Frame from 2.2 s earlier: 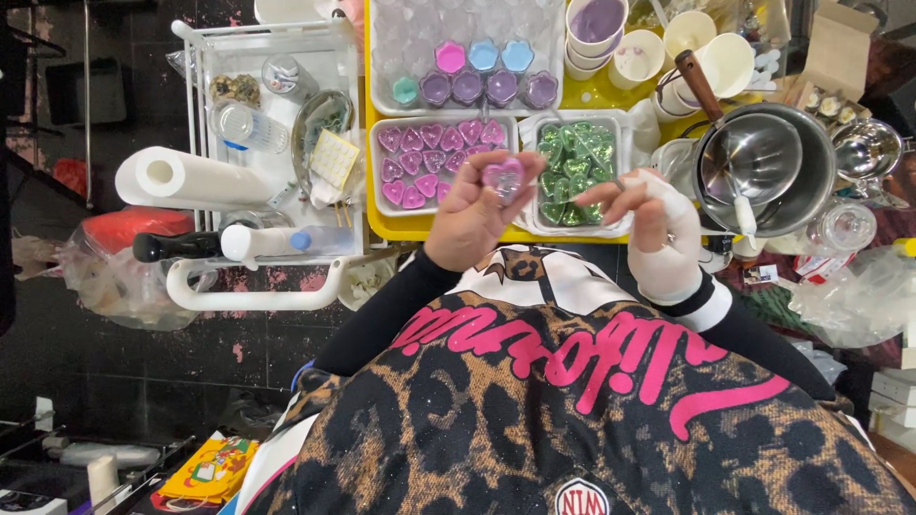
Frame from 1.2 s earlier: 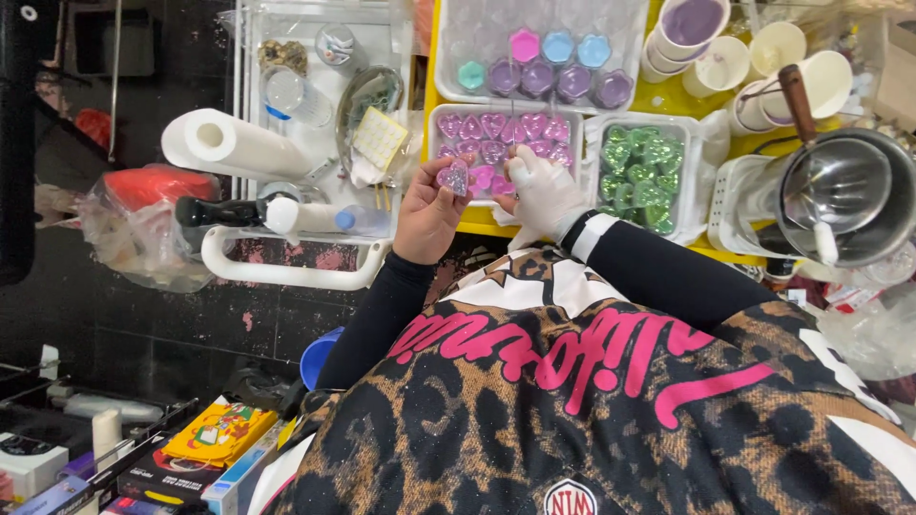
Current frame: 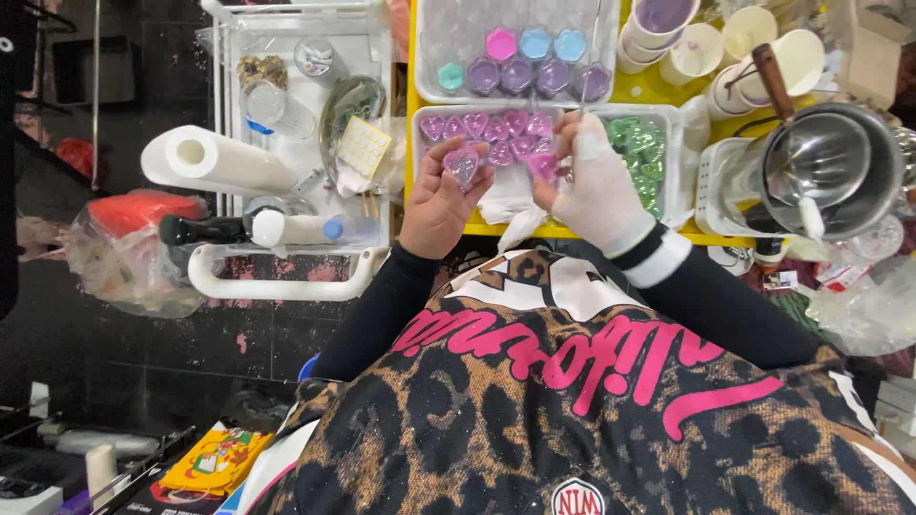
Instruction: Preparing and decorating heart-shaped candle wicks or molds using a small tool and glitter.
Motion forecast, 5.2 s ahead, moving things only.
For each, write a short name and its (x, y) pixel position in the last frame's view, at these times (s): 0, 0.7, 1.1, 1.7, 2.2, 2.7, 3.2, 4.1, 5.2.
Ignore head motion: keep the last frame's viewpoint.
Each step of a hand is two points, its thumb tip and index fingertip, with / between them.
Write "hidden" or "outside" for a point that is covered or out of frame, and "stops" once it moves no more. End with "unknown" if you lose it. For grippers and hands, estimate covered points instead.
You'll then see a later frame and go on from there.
thin metal rod tool: (590, 69) (657, 106) (705, 87) (577, 120) (631, 120) (610, 200) (585, 182) (622, 219) (624, 224)
pink heart-shaped candle: (462, 164) (564, 152) (569, 167) (563, 192) (561, 202) (545, 196) (548, 201) (534, 204) (532, 207)
pink heart-shaped candle: (544, 169) (597, 218) (571, 231) (546, 247) (533, 248) (517, 244) (515, 245) (515, 249) hidden
left hand: (448, 173)/(458, 142) (535, 156)/(572, 110) (535, 171)/(582, 132) (527, 168)/(591, 162) (531, 186)/(580, 181) (518, 190)/(574, 179) (529, 188)/(571, 176) (525, 206)/(568, 166) (535, 211)/(580, 175)
right hand: (535, 180)/(561, 141) (558, 223)/(614, 206) (561, 251)/(642, 207) (566, 208)/(615, 198) (664, 247)/(671, 221) (706, 312)/(668, 280) (733, 291)/(669, 272) (695, 309)/(679, 298) (674, 308)/(666, 301)

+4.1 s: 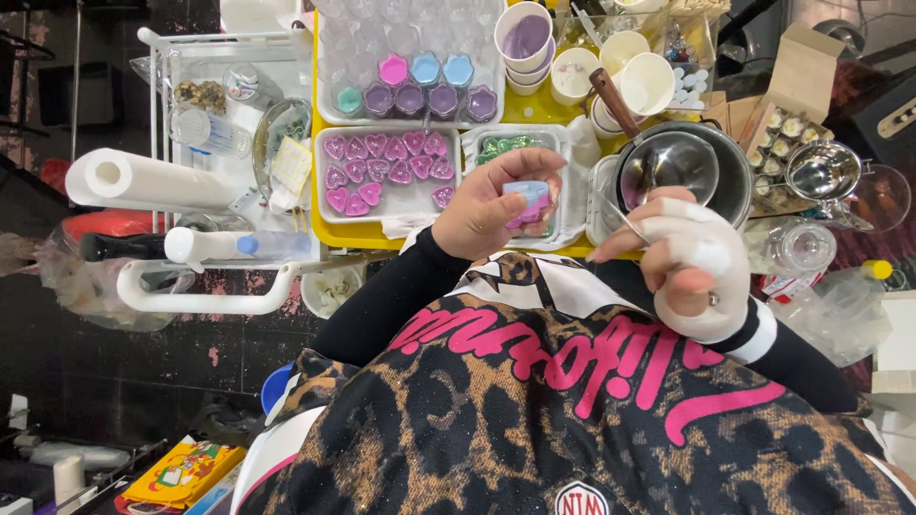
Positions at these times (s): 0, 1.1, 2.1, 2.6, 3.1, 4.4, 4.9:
thin metal rod tool: (613, 207) (615, 211) (534, 146) (515, 147) (569, 170) hidden (648, 124)
pink heart-shaped candle: (521, 220) hidden (509, 234) (509, 235) (519, 234) (507, 224) (515, 235)
left hand: (517, 199)/(557, 163) (527, 204)/(569, 171) (500, 204)/(562, 168) (472, 154)/(567, 178) (509, 209)/(568, 192) (466, 171)/(531, 175) (474, 175)/(537, 155)
right hand: (686, 287)/(668, 284) (666, 288)/(656, 286) (524, 239)/(567, 235) (527, 231)/(556, 225) (538, 267)/(584, 224) (522, 243)/(542, 169) (519, 225)/(532, 162)

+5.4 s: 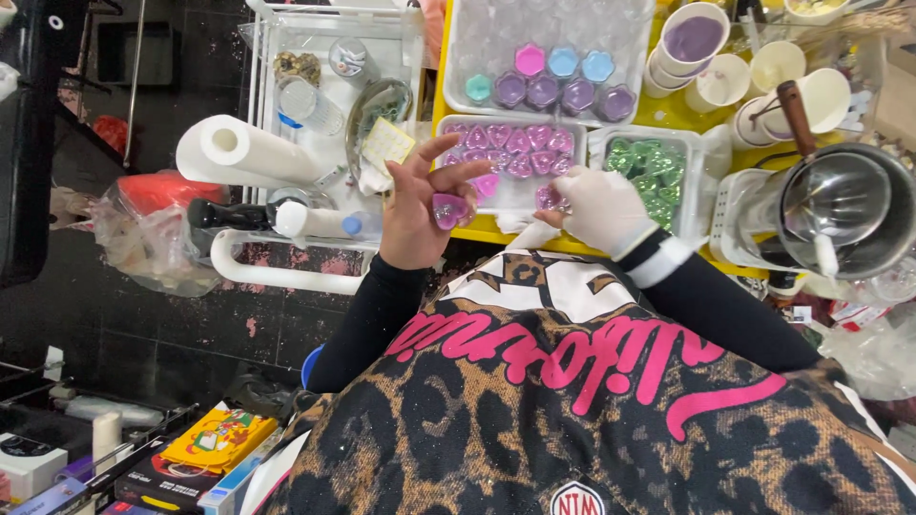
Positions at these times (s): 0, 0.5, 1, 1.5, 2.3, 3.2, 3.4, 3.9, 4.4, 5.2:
thin metal rod tool: (647, 160) (651, 181) (645, 172) (684, 165) hidden (641, 142) (593, 188) (642, 176) (630, 193) (636, 199)
pink heart-shaped candle: (551, 199) (554, 191) (547, 191) (512, 161) stops
pink heart-shaped candle: (448, 210) (471, 218) (474, 218) (491, 212) (555, 202) (535, 179) (539, 179) (556, 174) (570, 171) (577, 176)
left hand: (385, 162)/(453, 139) (424, 168)/(484, 153) (440, 167)/(487, 154) (429, 159)/(502, 139) (528, 181)/(584, 178) (526, 195)/(542, 152) (531, 194)/(548, 151) (548, 193)/(566, 149) (556, 187)/(578, 144) (563, 186)/(589, 151)
right hand: (539, 219)/(562, 199) (549, 211)/(562, 196) (540, 206)/(554, 192) (570, 158)/(576, 149) (559, 235)/(559, 177) (755, 204)/(673, 222) (683, 227)/(634, 251) (707, 229)/(651, 246) (683, 249)/(647, 260) (713, 247)/(665, 265)

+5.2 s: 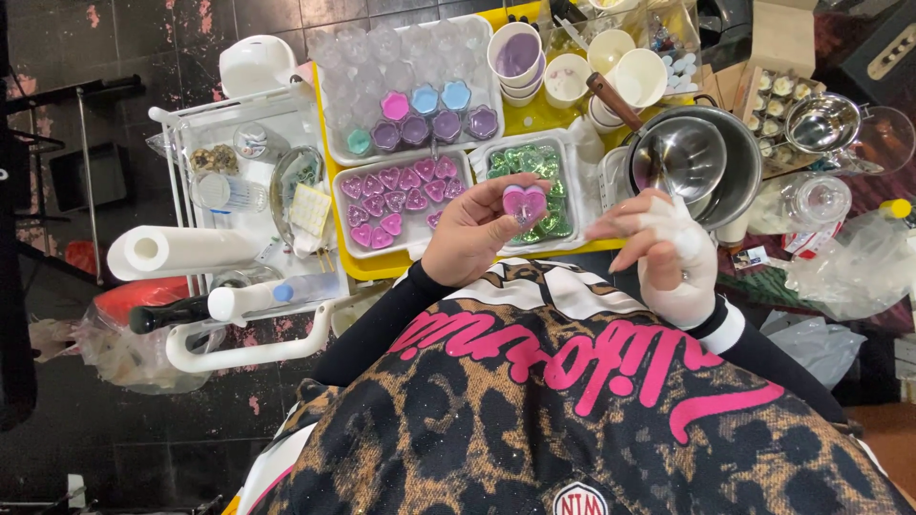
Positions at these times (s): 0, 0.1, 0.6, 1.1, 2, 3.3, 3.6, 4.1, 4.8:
thin metal rod tool: (580, 217) (580, 217) (568, 219) (556, 222) (559, 223) (574, 225) (580, 216) (590, 202) (604, 181)
pink heart-shaped candle: (524, 205) (525, 206) (518, 213) (510, 214) (511, 205) (522, 210) (526, 208) (531, 211) (539, 223)
left hand: (513, 218)/(529, 180) (513, 217)/(529, 181) (489, 195)/(533, 189) (467, 177)/(538, 211) (459, 183)/(544, 192) (470, 162)/(539, 213) (471, 157)/(535, 223) (481, 153)/(539, 226) (495, 165)/(550, 240)
right hand: (658, 248)/(625, 270) (639, 251)/(614, 272) (652, 241)/(611, 249) (617, 259)/(598, 279) (599, 265)/(590, 274) (622, 264)/(602, 274) (657, 269)/(622, 271) (651, 269)/(624, 283) (565, 278)/(604, 236)

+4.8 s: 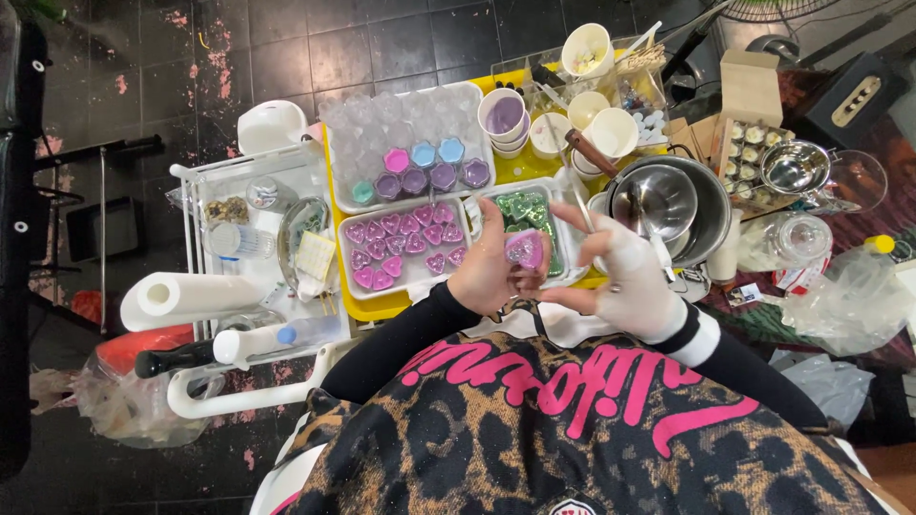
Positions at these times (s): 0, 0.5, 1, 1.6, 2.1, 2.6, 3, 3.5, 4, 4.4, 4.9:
thin metal rod tool: (580, 207) (574, 202) (568, 196) (559, 247) (557, 246) (569, 242) (585, 193) (579, 228) hidden hidden hidden
pink heart-shaped candle: (524, 249) (532, 245) (513, 232) (514, 231) (513, 234) (515, 232) (511, 227) (514, 226) (507, 233) (509, 235) (515, 233)
left hand: (481, 196)/(535, 265) (478, 206)/(560, 229) (477, 210)/(533, 233) (474, 209)/(534, 229) (473, 207)/(529, 240) (479, 208)/(535, 238) (476, 215)/(527, 210) (493, 213)/(532, 202) (491, 216)/(530, 206) (483, 214)/(533, 207) (492, 213)/(540, 208)
right hand: (548, 298)/(582, 258) (524, 270)/(556, 251) (664, 273)/(608, 266) (604, 296)/(586, 291) (589, 283)/(584, 292) (596, 276)/(583, 285) (639, 279)/(606, 278) (622, 274)/(595, 284) (603, 269)/(589, 288) (604, 269)/(587, 288) (617, 258)/(599, 276)

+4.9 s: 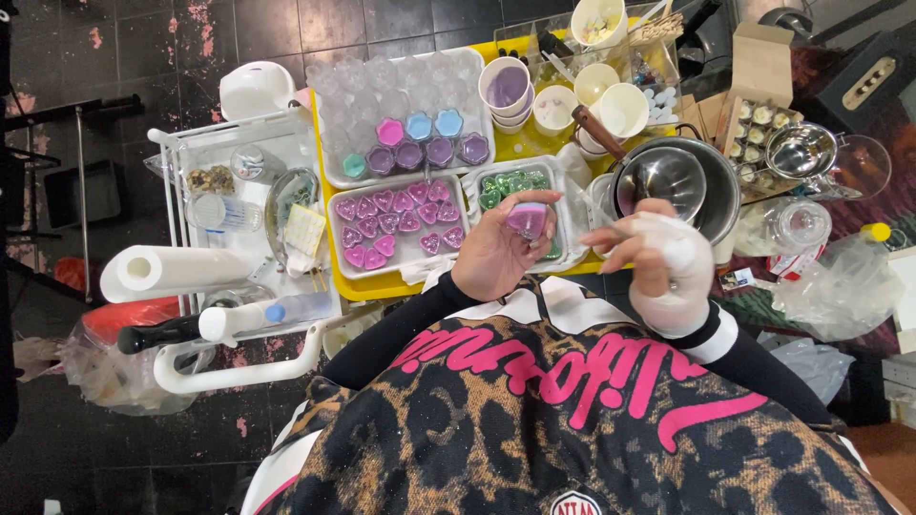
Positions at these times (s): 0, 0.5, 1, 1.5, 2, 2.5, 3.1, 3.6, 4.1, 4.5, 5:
thin metal rod tool: hidden (549, 220) (564, 220) (578, 221) (553, 207) (525, 192) (455, 201) (417, 194) hidden hidden hidden
pink heart-shaped candle: (527, 220) (519, 218) (519, 221) (520, 224) (514, 228) (459, 236) (317, 271) (302, 287) (291, 274) (327, 209) (409, 192)
pink heart-shaped candle: (384, 246) (384, 246) (384, 246) (384, 246) (384, 246) (384, 246) (384, 246) (368, 248) (363, 243) (384, 238) (429, 228)
left hand: (504, 199)/(553, 195) (484, 192)/(538, 223) (479, 187)/(531, 232) (487, 184)/(526, 237) (491, 183)/(518, 243) (425, 217)/(477, 231) (283, 280)/(312, 237) (266, 295)/(297, 254) (256, 291)/(283, 241) (288, 228)/(325, 169) (374, 206)/(416, 166)
right hand: (638, 251)/(615, 268) (600, 250)/(587, 276) (611, 249)/(588, 268) (607, 247)/(590, 268) (581, 255)/(580, 277) (547, 245)/(553, 227) (393, 265)/(395, 240) (376, 254)/(366, 238) (363, 262)/(355, 232) (366, 265)/(364, 223) (419, 258)/(437, 192)

